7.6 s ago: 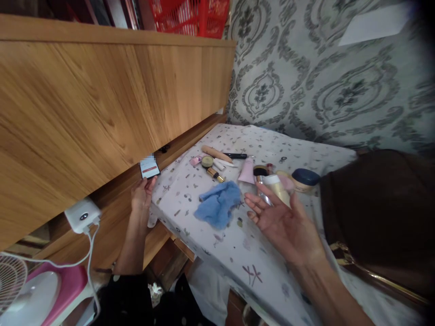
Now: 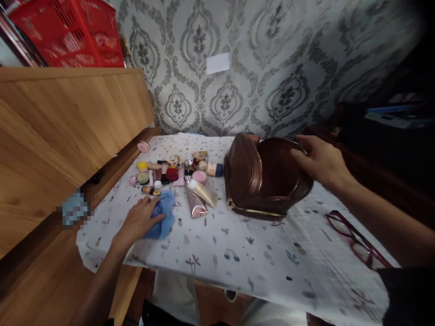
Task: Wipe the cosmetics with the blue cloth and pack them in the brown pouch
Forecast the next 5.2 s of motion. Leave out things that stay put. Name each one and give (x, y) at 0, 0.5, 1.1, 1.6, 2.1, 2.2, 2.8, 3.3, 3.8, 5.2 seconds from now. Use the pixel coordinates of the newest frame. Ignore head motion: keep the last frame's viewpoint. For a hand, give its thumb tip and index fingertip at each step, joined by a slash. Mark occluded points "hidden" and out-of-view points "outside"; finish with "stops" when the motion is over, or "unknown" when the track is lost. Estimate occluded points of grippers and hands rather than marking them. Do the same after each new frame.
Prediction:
cream tube with white cap: (203, 192) (195, 187) (199, 187) (198, 188) (201, 189) (201, 189) (209, 182) (209, 187) (209, 192) (210, 192)
pink round compact with pale rim: (143, 147) (143, 147) (145, 146) (154, 150) (165, 155) (168, 157) (157, 157) stops
left hand: (161, 211)/(161, 202) (165, 182)/(167, 174) (150, 147)/(146, 140) (152, 155)/(148, 152) (162, 153)/(163, 149) (170, 157)/(172, 154) (194, 202)/(195, 191) (233, 177)/(254, 166) (192, 164)/(193, 162) (166, 159)/(165, 156)
right hand: (290, 149)/(292, 139) (199, 203)/(194, 188) (205, 198)/(201, 183) (205, 199)/(201, 185) (205, 199)/(203, 183) (206, 198)/(205, 182) (210, 191)/(213, 176) (209, 197)/(205, 189) (209, 201)/(206, 188) (208, 199)/(207, 184)

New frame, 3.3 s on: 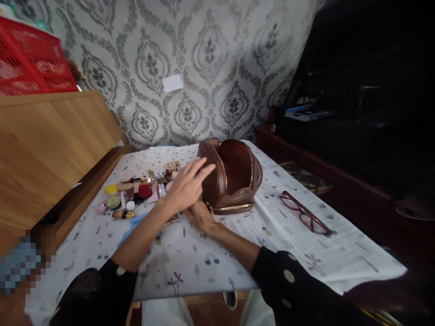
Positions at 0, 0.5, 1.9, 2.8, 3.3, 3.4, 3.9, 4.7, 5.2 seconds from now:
blue cloth: (133, 228) (133, 228) (133, 228) (133, 228) (133, 228) (133, 228) (133, 228) (145, 233) (140, 230)
cream tube with white cap: (178, 196) (178, 201) (176, 201) (186, 206) (186, 206) (186, 206) (186, 206) (183, 200) (182, 189)
red jar with gold lid: hidden hidden hidden (168, 170) (156, 172) (153, 178) (157, 208) (153, 212) (153, 212)
left hand: (197, 182)/(213, 168) (164, 177)/(165, 175) (137, 177)/(136, 174) (175, 167)/(170, 167) (154, 169)/(151, 163) (150, 177)/(148, 170) (158, 211)/(157, 197) (147, 229)/(144, 216) (137, 220)/(134, 231)
right hand: (184, 206)/(179, 199) (184, 210)/(179, 197) (183, 208)/(180, 193) (170, 221)/(168, 214) (168, 206)/(163, 201) (165, 209)/(162, 205) (176, 225)/(176, 225) (189, 208)/(180, 200) (185, 196)/(183, 183)

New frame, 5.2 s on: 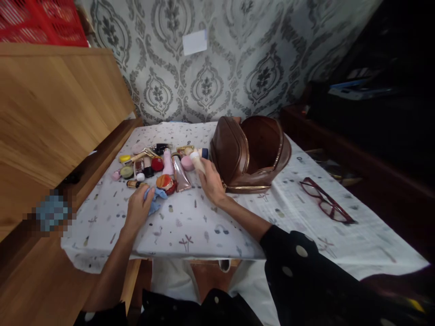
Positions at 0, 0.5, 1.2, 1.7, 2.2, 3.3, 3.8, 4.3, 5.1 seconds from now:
blue cloth: (156, 197) (152, 201) (181, 184) (172, 172) (166, 166) (183, 162) (171, 168) (182, 178) (180, 182)
cream tube with white cap: (198, 164) (195, 180) (195, 180) (182, 151) (173, 151) stops
red jar with gold lid: (167, 184) (165, 185) (168, 207) (174, 198) hidden (191, 178) (189, 179) hidden hidden
left hand: (153, 189)/(150, 198) (154, 190)/(157, 191) (183, 175)/(188, 167) (173, 159)/(171, 151) (167, 160)/(166, 158) (186, 174)/(189, 170) (168, 169)/(171, 168) (188, 168)/(189, 174) (184, 168)/(189, 170)
right hand: (200, 171)/(199, 159) (163, 196)/(163, 174) (166, 221)/(165, 198) (170, 213)/(170, 190) unknown

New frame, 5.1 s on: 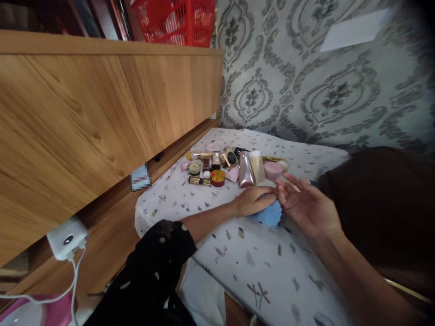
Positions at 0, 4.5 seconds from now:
blue cloth: (269, 213) (264, 202)
left hand: (277, 196)/(283, 201) (267, 188)/(267, 192)
right hand: (295, 179)/(285, 178) (256, 216)/(259, 206)

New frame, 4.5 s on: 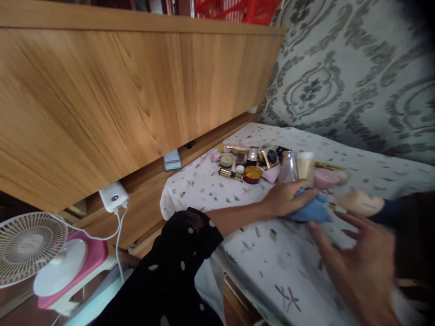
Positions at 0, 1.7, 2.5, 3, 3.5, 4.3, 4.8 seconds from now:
blue cloth: (311, 208) hidden (306, 212) (319, 215) (315, 215) (304, 202) (309, 194)
red jar with gold lid: hidden hidden (313, 221) (324, 234) (318, 232) (307, 219) (330, 214)
right hand: (304, 219)/(308, 210) (310, 196)/(294, 196) (343, 177)/(338, 176) (302, 218)/(325, 203) (295, 223)/(326, 203) (295, 226)/(320, 197) (345, 212)/(326, 205)

